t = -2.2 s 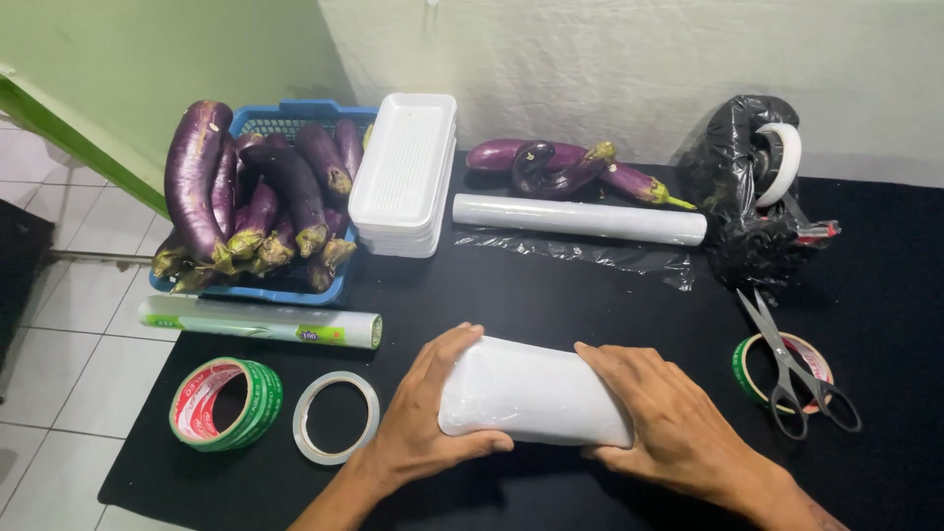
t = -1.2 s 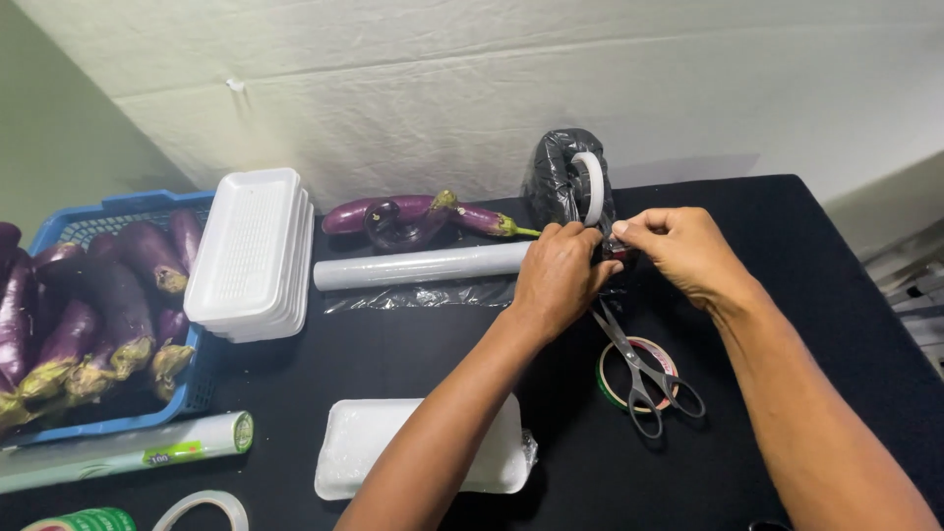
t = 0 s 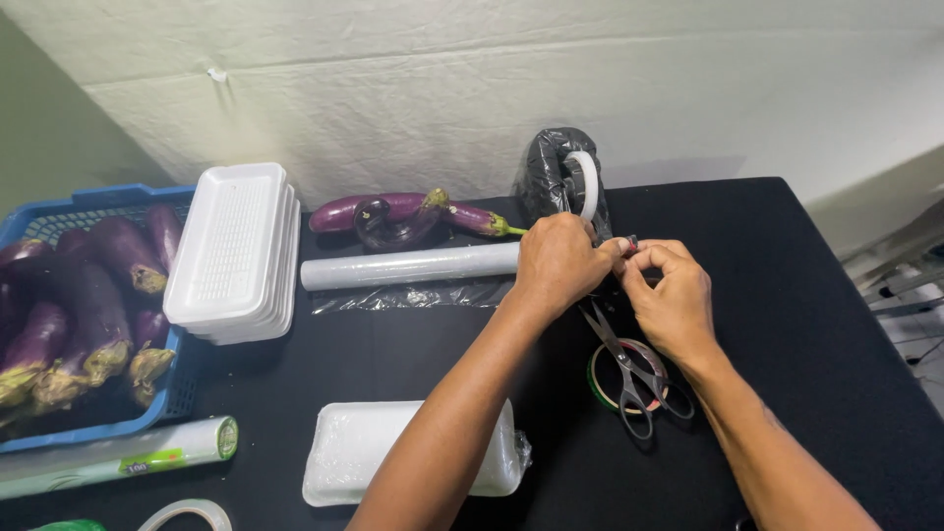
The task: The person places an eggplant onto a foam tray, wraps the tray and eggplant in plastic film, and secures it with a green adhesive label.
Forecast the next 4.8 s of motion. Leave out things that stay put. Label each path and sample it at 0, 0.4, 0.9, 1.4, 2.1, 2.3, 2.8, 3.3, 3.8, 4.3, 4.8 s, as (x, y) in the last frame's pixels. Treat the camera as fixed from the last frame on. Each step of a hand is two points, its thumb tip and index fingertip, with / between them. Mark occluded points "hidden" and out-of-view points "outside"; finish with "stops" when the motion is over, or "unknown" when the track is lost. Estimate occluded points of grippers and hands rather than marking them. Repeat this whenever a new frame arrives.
left hand: (626, 246)/(594, 244) (587, 325)/(582, 313) (342, 452)/(344, 464) outside/(299, 400) (361, 510)/(321, 389) (497, 393)/(482, 327) (595, 273)/(584, 248) (620, 247)/(591, 250) (496, 285)/(501, 272) (338, 529)/(319, 391) (323, 500)/(313, 407)
right hand: (625, 265)/(625, 272) (606, 317)/(594, 343) (373, 457)/(375, 461) (321, 451)/(332, 445) (534, 329)/(538, 325) (653, 226)/(646, 225) (603, 230)/(606, 239) (618, 267)/(619, 276) (579, 364)/(589, 372) (335, 502)/(362, 493) (332, 463)/(355, 417)

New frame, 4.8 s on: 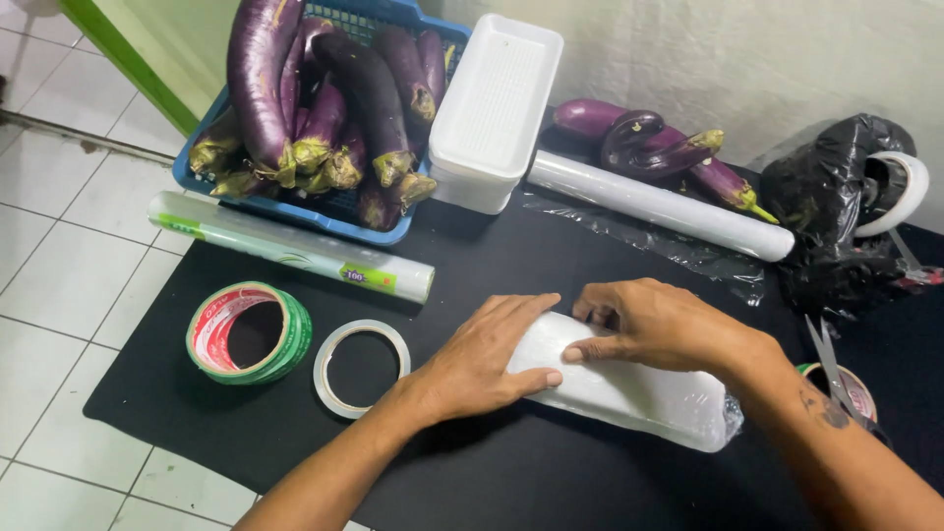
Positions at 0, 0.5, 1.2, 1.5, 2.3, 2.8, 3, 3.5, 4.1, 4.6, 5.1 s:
left hand: (555, 384)/(555, 297) (752, 326)/(758, 271) (932, 279)/(875, 270) (943, 277)/(877, 266) (572, 423)/(600, 328) (621, 390)/(618, 310) (615, 384)/(621, 287) (876, 306)/(879, 242) (935, 282)/(872, 265) (874, 280)/(833, 267) (660, 349)/(644, 342)
right hand: (572, 355)/(584, 323) (942, 251)/(921, 251) (905, 295)/(896, 307) (917, 300)/(910, 313) (616, 391)/(623, 369) (710, 349)/(696, 354) (753, 421)/(718, 422) (899, 248)/(885, 258) (905, 293)/(891, 308) (847, 366)/(842, 385) (631, 401)/(674, 405)

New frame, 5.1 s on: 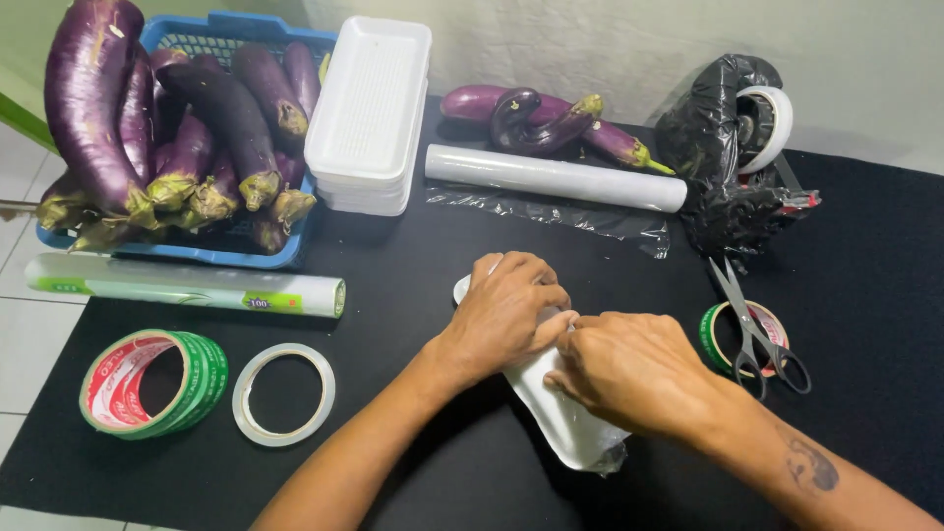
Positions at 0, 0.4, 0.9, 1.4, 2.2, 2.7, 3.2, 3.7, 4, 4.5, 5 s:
left hand: (573, 318)/(561, 313) (575, 320)/(563, 302) (751, 225)/(745, 192) (701, 264)/(706, 214) (601, 386)/(588, 334) (573, 393)/(604, 348) (604, 426)/(606, 352) (614, 466)/(610, 358) (609, 454)/(613, 361) stops
right hand: (553, 374)/(594, 370) (687, 315)/(702, 322) (783, 173)/(774, 186) (836, 239)/(828, 239) (620, 480)/(604, 462) (623, 387)/(620, 385) (622, 471)/(607, 462) (601, 440)/(614, 445) (839, 220)/(826, 214) (809, 167)/(797, 189) (786, 214)/(779, 225)

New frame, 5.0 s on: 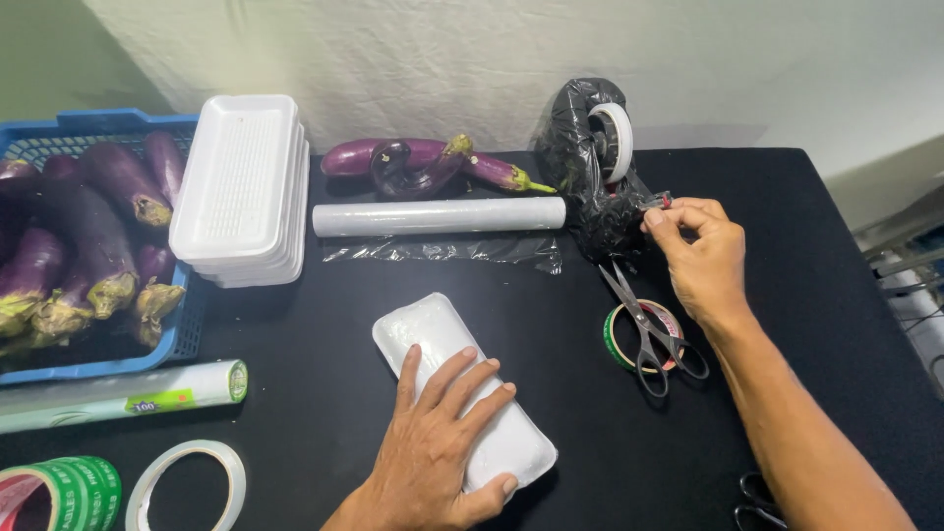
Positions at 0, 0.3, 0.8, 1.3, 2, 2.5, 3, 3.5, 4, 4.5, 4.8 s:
left hand: (515, 485)/(512, 390) (512, 483)/(512, 391) (489, 478)/(502, 395) (487, 478)/(499, 395) (531, 383)/(526, 339) (628, 229)/(613, 202) (654, 200)/(620, 204) (577, 293)/(547, 262) (511, 354)/(481, 312) (510, 342)/(489, 311) (484, 323)/(473, 290)
right hand: (648, 214)/(646, 225) (655, 220)/(654, 234) (515, 503)/(499, 494) (499, 476)/(493, 450) (692, 194)/(687, 178) (657, 169)/(658, 183) (655, 216)/(654, 226) (661, 264)/(649, 283) (529, 494)/(521, 494) (518, 451)/(527, 362) (510, 378)/(508, 355)

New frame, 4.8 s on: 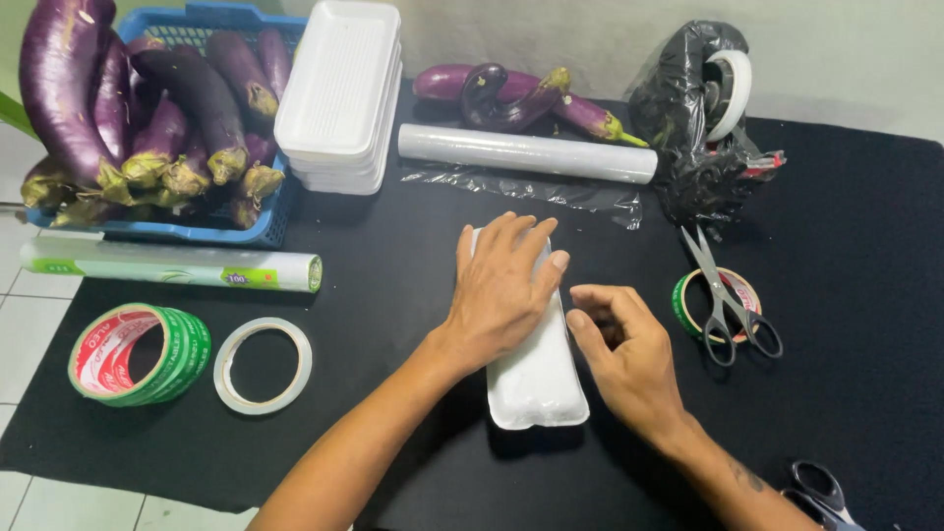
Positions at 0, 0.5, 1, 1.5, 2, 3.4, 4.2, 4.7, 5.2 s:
film-wrapped white foam tray with eggplant: (525, 327) (560, 303) (533, 322) (545, 329) (539, 343) (519, 302) stops
black-handled scissors: (723, 298) (723, 298) (723, 298) (723, 298) (723, 298) (810, 337) hidden hidden (860, 226)
green printed label tape roll: (717, 305) (717, 305) (717, 305) (717, 305) (717, 305) (718, 306) (731, 240) (736, 242) (680, 185)
left hand: (561, 254)/(549, 226) (447, 199)/(470, 223) (529, 326)/(515, 267) (529, 327)/(482, 306) (511, 315)/(488, 240) (708, 333)/(712, 320) (744, 248)/(740, 255) (730, 253)/(745, 239) (701, 88)/(720, 70)
right hand: (573, 315)/(574, 295) (653, 359)/(618, 322) (567, 341)/(582, 281) (602, 319)/(636, 266) (592, 352)/(587, 310) (794, 333)/(788, 363) (774, 193)/(751, 159) (745, 176)/(714, 164) (706, 224)/(723, 193)

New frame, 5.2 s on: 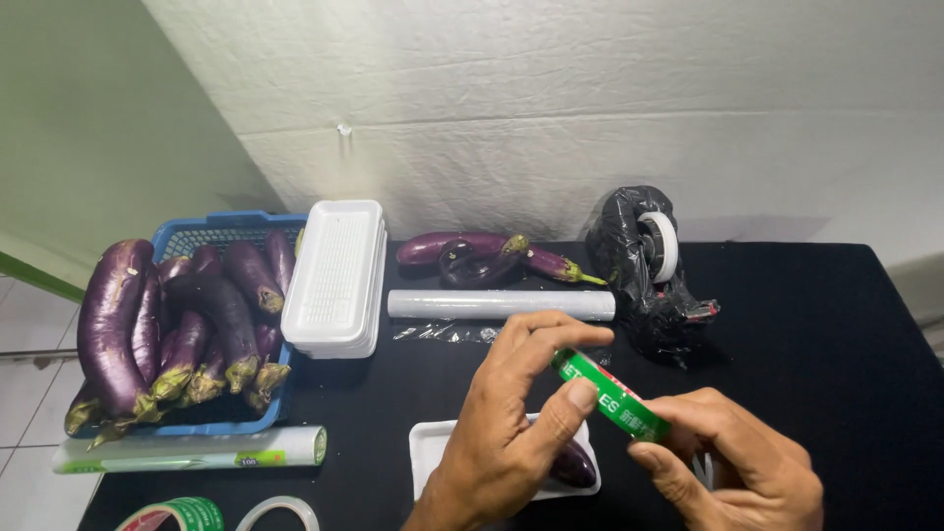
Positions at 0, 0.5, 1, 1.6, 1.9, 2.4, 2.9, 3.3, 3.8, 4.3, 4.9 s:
green printed label tape roll: (609, 397) (600, 394) (599, 395) (595, 400) (595, 396) (606, 402) (597, 399) (589, 395) stops
left hand: (588, 385)/(610, 340) (624, 442)/(598, 318) (629, 446)/(599, 318) (627, 450)/(595, 318) (624, 447)/(590, 314) (608, 456)/(600, 324) (602, 453)/(591, 326) (595, 448)/(587, 324) (596, 449)/(585, 323) (588, 445)/(582, 315) (591, 449)/(582, 316)
right hand: (628, 444)/(640, 412) (625, 435)/(657, 393) (595, 436)/(634, 418) (609, 445)/(635, 407) (628, 462)/(650, 400) (624, 447)/(653, 420) (628, 447)/(616, 455) (614, 446)/(630, 425) (611, 445)/(627, 421) (612, 451)/(619, 441) (608, 451)/(619, 434)

